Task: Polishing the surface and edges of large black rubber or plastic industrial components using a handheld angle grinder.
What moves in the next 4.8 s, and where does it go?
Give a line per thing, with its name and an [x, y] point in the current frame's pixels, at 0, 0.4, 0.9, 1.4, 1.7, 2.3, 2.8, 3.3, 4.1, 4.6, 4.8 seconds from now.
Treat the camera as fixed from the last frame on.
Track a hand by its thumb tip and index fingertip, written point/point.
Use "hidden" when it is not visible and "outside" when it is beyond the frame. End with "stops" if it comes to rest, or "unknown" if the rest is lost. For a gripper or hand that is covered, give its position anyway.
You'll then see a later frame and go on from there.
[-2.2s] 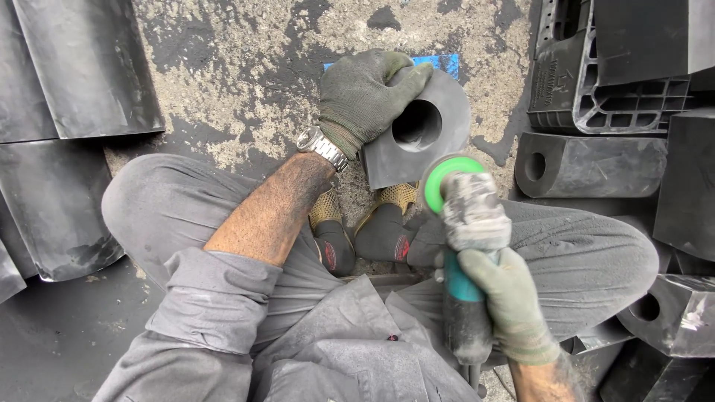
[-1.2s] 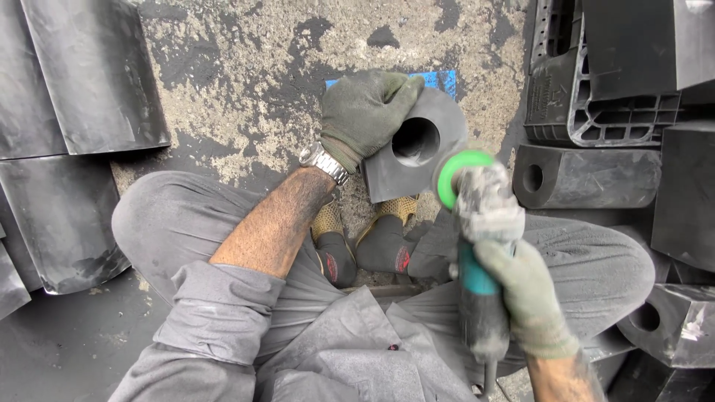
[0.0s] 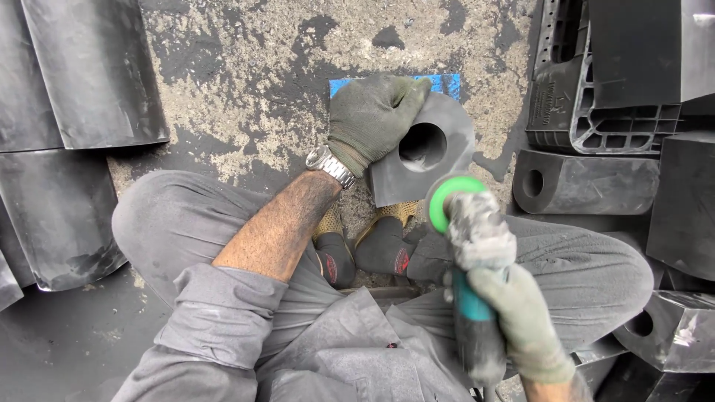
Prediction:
teal angle grinder with green disc: [477, 277] [487, 237] [488, 251] [472, 270] [428, 296] [432, 287] [434, 277] [514, 263] [457, 279] [452, 284] [476, 275]
black rubber block with round hole: [420, 147] [422, 147] [423, 149] [422, 147] [422, 147] [425, 146] [426, 146] [416, 137] [407, 142] stops
left hand: [430, 87]/[419, 101] [431, 87]/[421, 102] [430, 87]/[421, 104] [430, 85]/[421, 98] [430, 89]/[424, 91] [429, 86]/[423, 99] [432, 87]/[433, 84] [410, 141]/[347, 73] [406, 144]/[433, 60] stops
right hand: [476, 273]/[457, 267] [491, 229]/[472, 219] [491, 243]/[473, 238] [472, 264]/[456, 254] [420, 300]/[411, 286] [423, 291]/[413, 276] [426, 277]/[415, 265] [530, 262]/[497, 243] [451, 278]/[439, 268] [445, 289]/[433, 280] [475, 269]/[457, 258]

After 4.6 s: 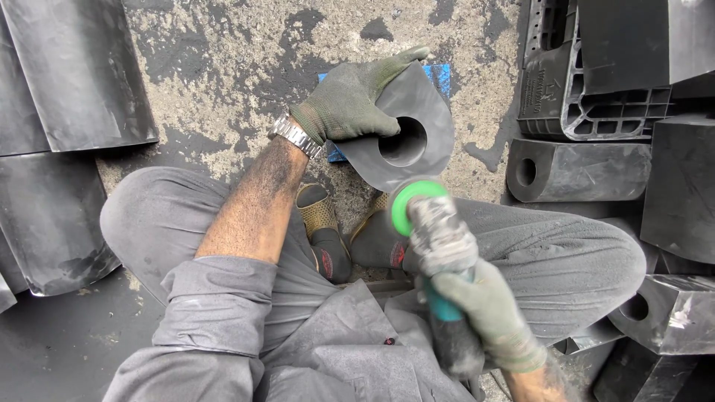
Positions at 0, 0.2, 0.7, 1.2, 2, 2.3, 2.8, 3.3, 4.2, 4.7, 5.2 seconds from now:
teal angle grinder with green disc: [446, 275] [469, 264] [456, 275] [468, 253] [452, 247] [461, 259] [471, 260] [479, 250] [442, 267] [448, 267] [445, 259]
left hand: [397, 135]/[423, 48] [395, 134]/[419, 48] [395, 136]/[420, 51] [395, 139]/[423, 53] [395, 138]/[424, 52] [400, 141]/[426, 53] [399, 139]/[424, 56] [391, 140]/[418, 54] [402, 137]/[422, 49] [395, 136]/[423, 49] [417, 103]/[421, 49]
right hand: [438, 279]/[427, 272] [468, 258]/[450, 249] [447, 276]/[435, 269] [462, 249]/[446, 240] [444, 244]/[433, 243] [456, 258]/[443, 255] [467, 256]/[450, 248] [479, 245]/[459, 236] [432, 271]/[427, 259] [440, 271]/[437, 256] [437, 260]/[432, 248]

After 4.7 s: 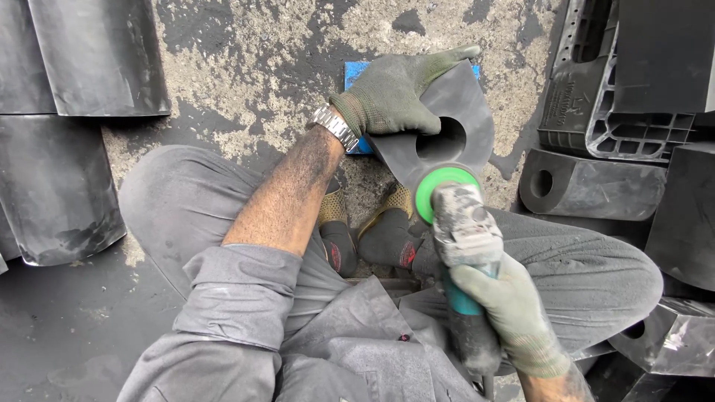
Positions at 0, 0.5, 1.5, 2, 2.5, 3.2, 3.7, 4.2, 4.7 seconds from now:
teal angle grinder with green disc: [467, 268] [466, 260] [482, 274] [478, 275] [480, 275] [505, 274] [500, 292] [475, 288] [423, 271]
black rubber block with round hole: [433, 130] [429, 129] [429, 128] [429, 129] [429, 127] [428, 129] [433, 136] [418, 146] [419, 144]
left hand: [430, 132]/[471, 47] [458, 101]/[467, 47] [454, 82]/[465, 54] [456, 86]/[465, 56] [456, 83]/[465, 55] [415, 56]/[410, 56] [418, 144]/[385, 69] [408, 144]/[454, 57] [414, 144]/[459, 59]
right hand: [459, 271]/[454, 256] [460, 261]/[452, 248] [478, 276]/[462, 277] [472, 278]/[460, 274] [474, 279]/[462, 277] [512, 269]/[490, 262] [499, 293]/[480, 281] [466, 290]/[456, 280] [411, 280]/[407, 255]

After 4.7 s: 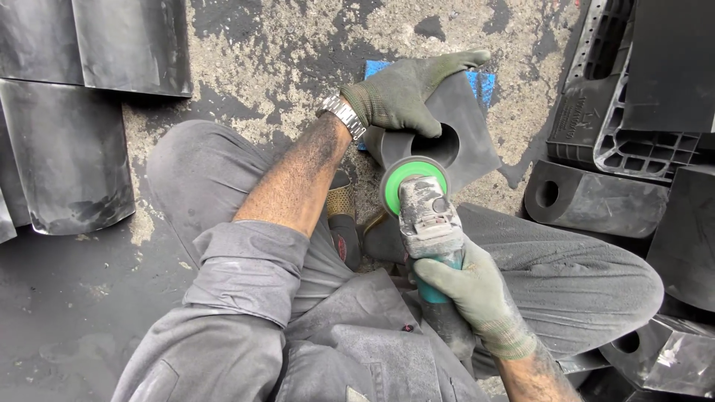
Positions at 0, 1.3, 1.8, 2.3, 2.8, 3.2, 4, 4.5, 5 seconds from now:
teal angle grinder with green disc: [433, 259] [451, 259] [439, 257] [441, 246] [456, 256] [495, 276] [447, 264] [446, 265] [444, 254]
left hand: [431, 134]/[483, 51] [465, 88]/[482, 54] [468, 86]/[486, 54] [469, 87]/[487, 55] [461, 84]/[483, 56] [459, 81]/[478, 57] [448, 77]/[448, 60] [446, 77]/[446, 61] [447, 77]/[444, 63]
right hand: [421, 267]/[417, 243] [442, 266]/[437, 252] [427, 267]/[423, 243] [431, 252]/[428, 234] [449, 260]/[443, 250] [493, 276]/[478, 267] [438, 267]/[434, 250] [435, 269]/[435, 254] [434, 258]/[429, 242]

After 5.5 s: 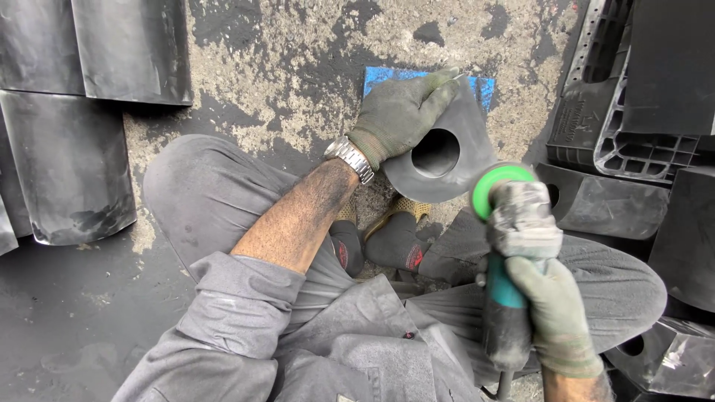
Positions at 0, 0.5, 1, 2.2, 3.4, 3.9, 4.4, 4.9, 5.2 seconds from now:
teal angle grinder with green disc: [513, 266] [501, 259] [491, 258] [473, 277] [485, 265] [483, 277] [560, 270] [583, 264] [588, 263]
left hand: [454, 92]/[455, 73] [453, 92]/[454, 80] [451, 95]/[455, 82] [455, 91]/[456, 77] [451, 88]/[453, 77] [458, 87]/[459, 78] [452, 83]/[448, 76] [493, 224]/[511, 174] [481, 119]/[491, 62]
right hand: [514, 260]/[496, 249] [496, 259]/[480, 254] [487, 257]/[471, 246] [471, 280]/[455, 269] [482, 264]/[465, 256] [476, 276]/[461, 264] [581, 271]/[543, 246] [619, 266]/[578, 236] [625, 263]/[581, 234]

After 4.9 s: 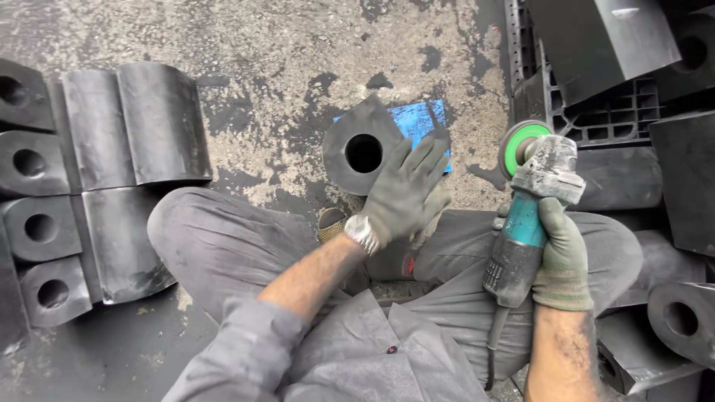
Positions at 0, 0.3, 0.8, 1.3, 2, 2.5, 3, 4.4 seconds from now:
teal angle grinder with green disc: [528, 212] [532, 209] [523, 209] [523, 210] [534, 209] [533, 209] [516, 203] [331, 179]
black rubber block with round hole: [365, 145] [371, 149] [365, 142] [364, 144] [363, 146] [377, 145] [394, 151] [394, 144]
left hand: [443, 201]/[442, 155] [392, 118]/[385, 77] [397, 188]/[368, 165] [345, 139]/[340, 107] [418, 176]/[405, 153] [447, 147]/[456, 124] [362, 130]/[336, 126] [326, 195]/[341, 206]
right hand: [550, 201]/[522, 190] [554, 196]/[523, 188] [545, 195]/[516, 189] [542, 195]/[516, 191] [564, 195]/[523, 194] [565, 203]/[525, 194] [544, 193]/[511, 187] [312, 171]/[322, 171]

